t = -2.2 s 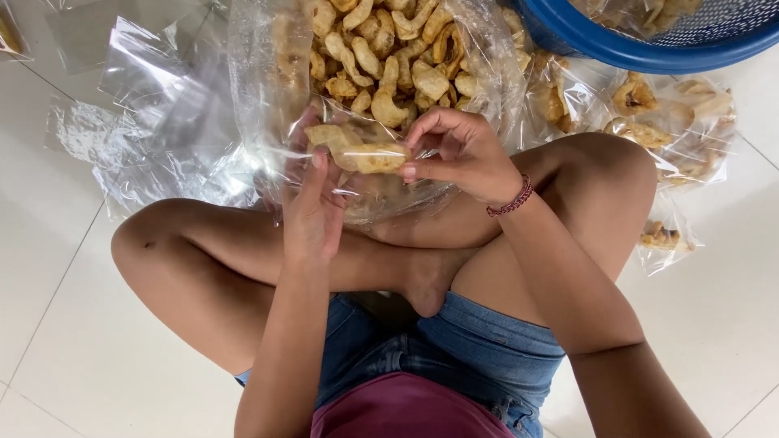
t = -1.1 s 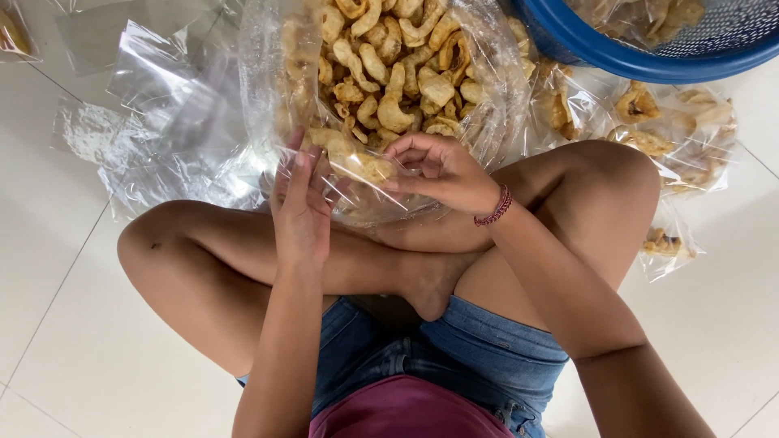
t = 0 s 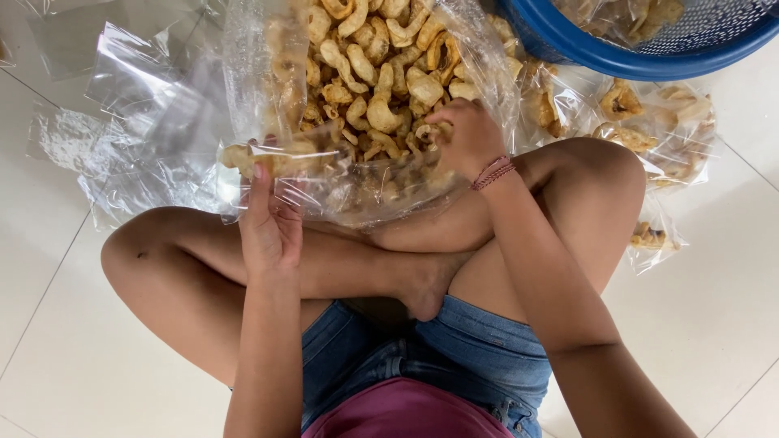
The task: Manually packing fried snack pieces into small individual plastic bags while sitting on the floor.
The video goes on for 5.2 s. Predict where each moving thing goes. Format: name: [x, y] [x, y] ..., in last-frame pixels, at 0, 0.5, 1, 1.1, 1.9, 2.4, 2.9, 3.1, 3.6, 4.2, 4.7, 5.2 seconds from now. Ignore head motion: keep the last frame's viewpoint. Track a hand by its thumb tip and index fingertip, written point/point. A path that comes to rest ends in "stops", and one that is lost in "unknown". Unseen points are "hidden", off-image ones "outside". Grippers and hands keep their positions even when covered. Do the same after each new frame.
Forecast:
small clear plastic bag: [282, 170] [273, 173] [307, 160] [317, 158] [330, 167] [336, 168] [335, 180] [338, 174] [343, 151] [727, 16] [657, 38] [657, 38]
long curved fried snack piece: [270, 158] [261, 162] [304, 152] [313, 152] [312, 158] [322, 157] [322, 174] [324, 166] [329, 148] [724, 11] [705, 25] [690, 36]
small curled fried snack piece: [428, 133] [410, 113] [396, 144] [396, 139] [359, 177] [353, 182] [336, 193] [332, 188] [344, 174] [738, 40] hidden hidden
left hand: [258, 164]/[263, 157] [255, 172]/[261, 155] [306, 170]/[312, 156] [313, 169]/[319, 151] [313, 171]/[318, 165] [309, 172]/[316, 153] [372, 183]/[324, 144] [350, 177]/[327, 152] [361, 174]/[337, 155] [135, 146]/[113, 124] [217, 159]/[162, 126] [188, 140]/[180, 139]
right hand: [436, 139]/[430, 127] [411, 118]/[416, 110] [397, 150]/[421, 138] [400, 144]/[421, 135] [382, 179]/[378, 160] [388, 178]/[380, 175] [396, 185]/[360, 189] [398, 188]/[368, 187] [393, 158]/[394, 150] outside/[774, 7] [674, 61]/[647, 33] [589, 64]/[557, 78]

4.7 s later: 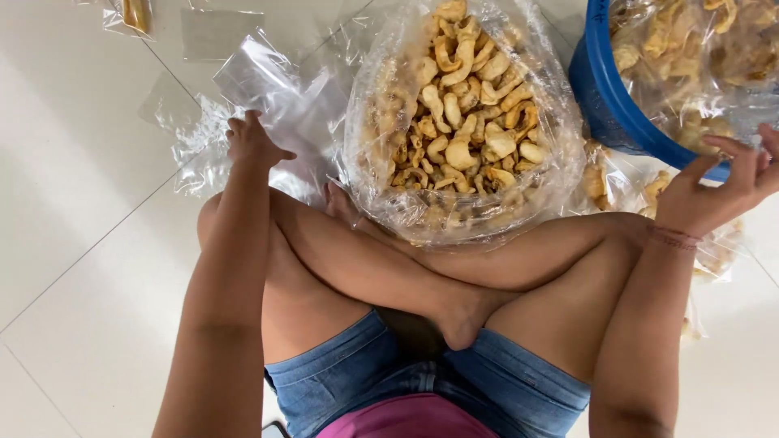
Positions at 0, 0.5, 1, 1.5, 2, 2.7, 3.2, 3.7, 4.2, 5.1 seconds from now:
long curved fried snack piece: [751, 140] [734, 147] [734, 147] [734, 147] [734, 147] [734, 147] [734, 147] hidden hidden hidden
small clear plastic bag: hidden [293, 119] [295, 122] [280, 105] [283, 129] [320, 130] [327, 143] [291, 132] [372, 199] [426, 202]
small clear plastic bag: hidden hidden hidden hidden hidden hidden hidden [229, 164] [316, 149] [316, 149]
left hand: [294, 157]/[258, 118] [276, 135]/[270, 133] [269, 120]/[264, 110] [235, 94]/[234, 87] [241, 117]/[232, 101] [283, 115]/[278, 99] [303, 139]/[293, 118] [191, 179]/[184, 167] [391, 224]/[387, 215] [435, 198]/[431, 194]
right hand: [723, 162]/[704, 136] [652, 148]/[623, 154] [653, 153]/[625, 153] [651, 150]/[623, 153] [650, 154]/[623, 159] [649, 152]/[625, 156] [376, 180]/[397, 131] [345, 159]/[349, 146] [412, 232]/[408, 207] [470, 196]/[468, 188]

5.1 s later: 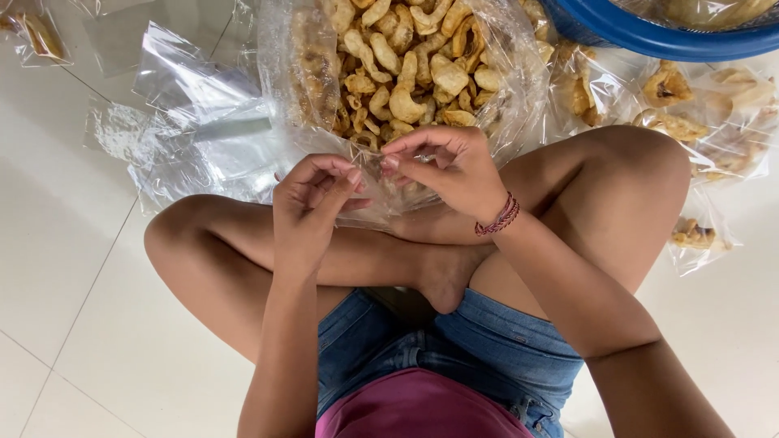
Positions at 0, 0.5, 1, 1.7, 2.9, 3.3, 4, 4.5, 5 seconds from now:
small clear plastic bag: [347, 180] [336, 176] [360, 178] [397, 116] [368, 174] [376, 195] [369, 184] [348, 182] [336, 170]
flat square fried snack piece: [405, 97] [405, 97] [405, 97] [405, 97] [405, 97] [405, 97] [405, 97] [403, 98] [393, 158]
left hand: [356, 173]/[355, 168] [366, 174]/[367, 174] [368, 181]/[307, 113] [155, 158]/[162, 151] [357, 186]/[344, 209] [415, 238]/[369, 141] [408, 209]/[352, 164] [331, 199]/[321, 182] [328, 182]/[321, 185]
right hand: [394, 161]/[391, 152] [384, 166]/[374, 170] [398, 180]/[375, 172] [421, 139]/[409, 83] [387, 167]/[384, 169] [381, 205]/[364, 194] [383, 201]/[369, 169] [406, 112]/[409, 86] [417, 144]/[402, 140]

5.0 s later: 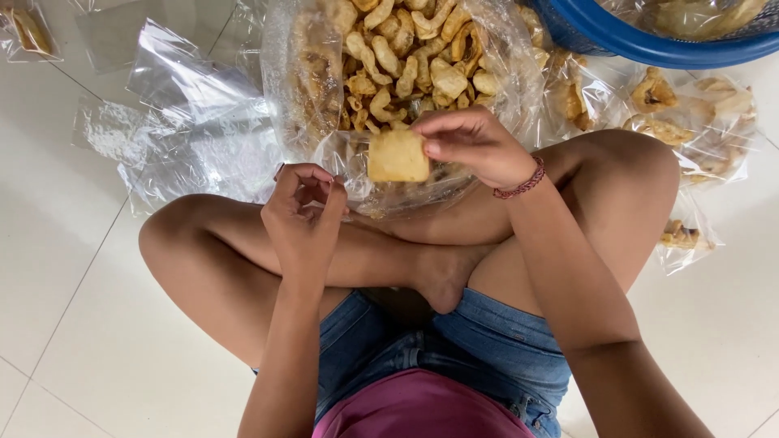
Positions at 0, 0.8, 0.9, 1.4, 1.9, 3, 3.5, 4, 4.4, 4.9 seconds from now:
small clear plastic bag: [343, 168] [346, 168] [348, 167] [361, 152] [344, 155] [374, 161] [355, 151] [375, 156] stops
flat square fried snack piece: [398, 157] [375, 171] [376, 173] [382, 149] [363, 144] [363, 164] [337, 153] [364, 162] [363, 166] [355, 161]
left hand: [335, 180]/[328, 183] [351, 165]/[345, 169] [352, 165]/[346, 169] [384, 176]/[377, 177] [389, 173]/[385, 173] [336, 164]/[324, 138] [305, 169]/[282, 146] [340, 170]/[331, 150] [350, 174]/[328, 140] [362, 174]/[331, 138]
right hand: [423, 143]/[408, 139] [382, 164]/[370, 155] [380, 172]/[363, 156] [380, 164]/[406, 142] [377, 175]/[381, 129] [395, 156]/[416, 146] [396, 163]/[405, 155] [382, 176]/[383, 159] [394, 178]/[375, 161] [386, 163]/[389, 155]

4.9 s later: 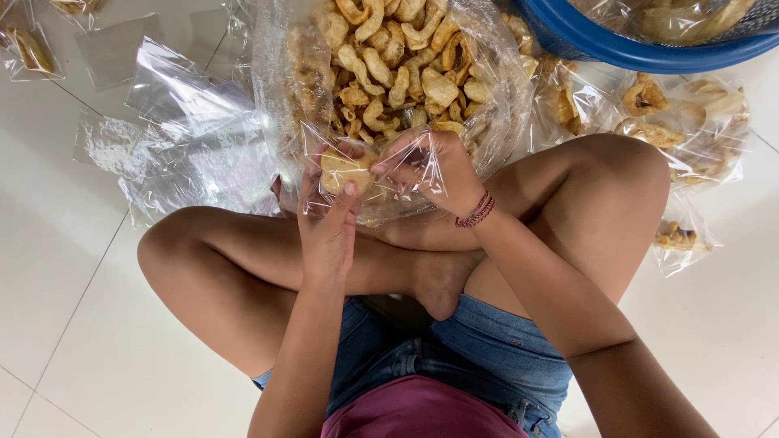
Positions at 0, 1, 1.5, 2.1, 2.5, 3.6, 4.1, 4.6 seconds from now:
small clear plastic bag: [371, 167] [301, 141] [292, 151] [311, 147] [339, 158] [342, 157] [367, 169] [383, 179]
flat square fried snack piece: [346, 172] [274, 158] [272, 176] [284, 176] [315, 182] [312, 177] [338, 169] [348, 168]
oblong fried snack piece: hidden hidden hidden [410, 93] [395, 153] [440, 119] [391, 175] [381, 194]
left hand: [354, 183]/[323, 148] [293, 177]/[269, 154] [302, 190]/[274, 168] [304, 190]/[293, 160] [335, 202]/[325, 180] [326, 201]/[317, 172] [352, 192]/[338, 161] [365, 190]/[351, 167]
right hand: [377, 172]/[379, 164] [415, 132]/[409, 121] [422, 141]/[416, 134] [427, 114]/[429, 91] [421, 159]/[412, 133] [465, 127]/[467, 98] [418, 173]/[411, 156] [402, 194]/[397, 177]

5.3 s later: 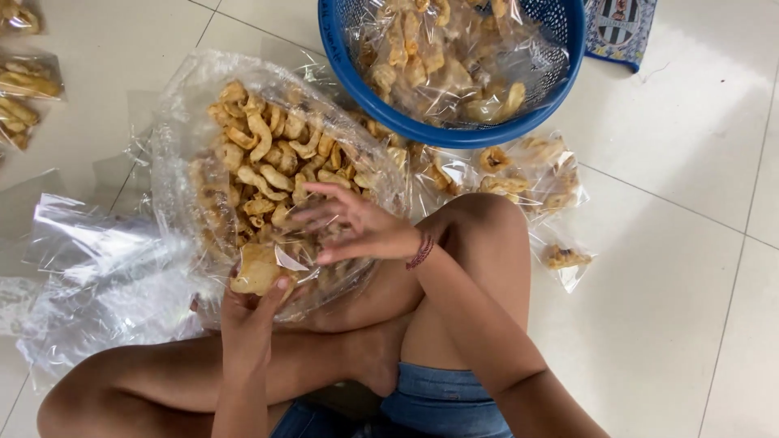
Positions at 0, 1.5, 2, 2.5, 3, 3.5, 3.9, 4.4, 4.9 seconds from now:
small clear plastic bag: [280, 262] hidden [444, 111] [444, 111] hidden hidden hidden hidden hidden
flat square fried snack piece: [257, 268] hidden [441, 110] [441, 110] hidden hidden hidden hidden hidden
small clear plastic bag: hidden [186, 285] [169, 293] [100, 279] [273, 306] [281, 273] [278, 264] [279, 277] [288, 292]
left hand: [285, 279]/[266, 249] [186, 295]/[153, 277] [195, 283]/[159, 303] [45, 302]/[29, 296] [240, 307]/[251, 294] [294, 276]/[284, 268] [292, 272]/[288, 264] [272, 284]/[273, 276] [283, 306]/[281, 291]
right hand: [322, 261]/[302, 183] [403, 127]/[401, 120] [350, 161]/[340, 167] [327, 201]/[317, 202] [302, 258]/[293, 261] [303, 266]/[293, 262] [295, 271]/[288, 260] [288, 283]/[283, 264] [295, 299]/[291, 280]

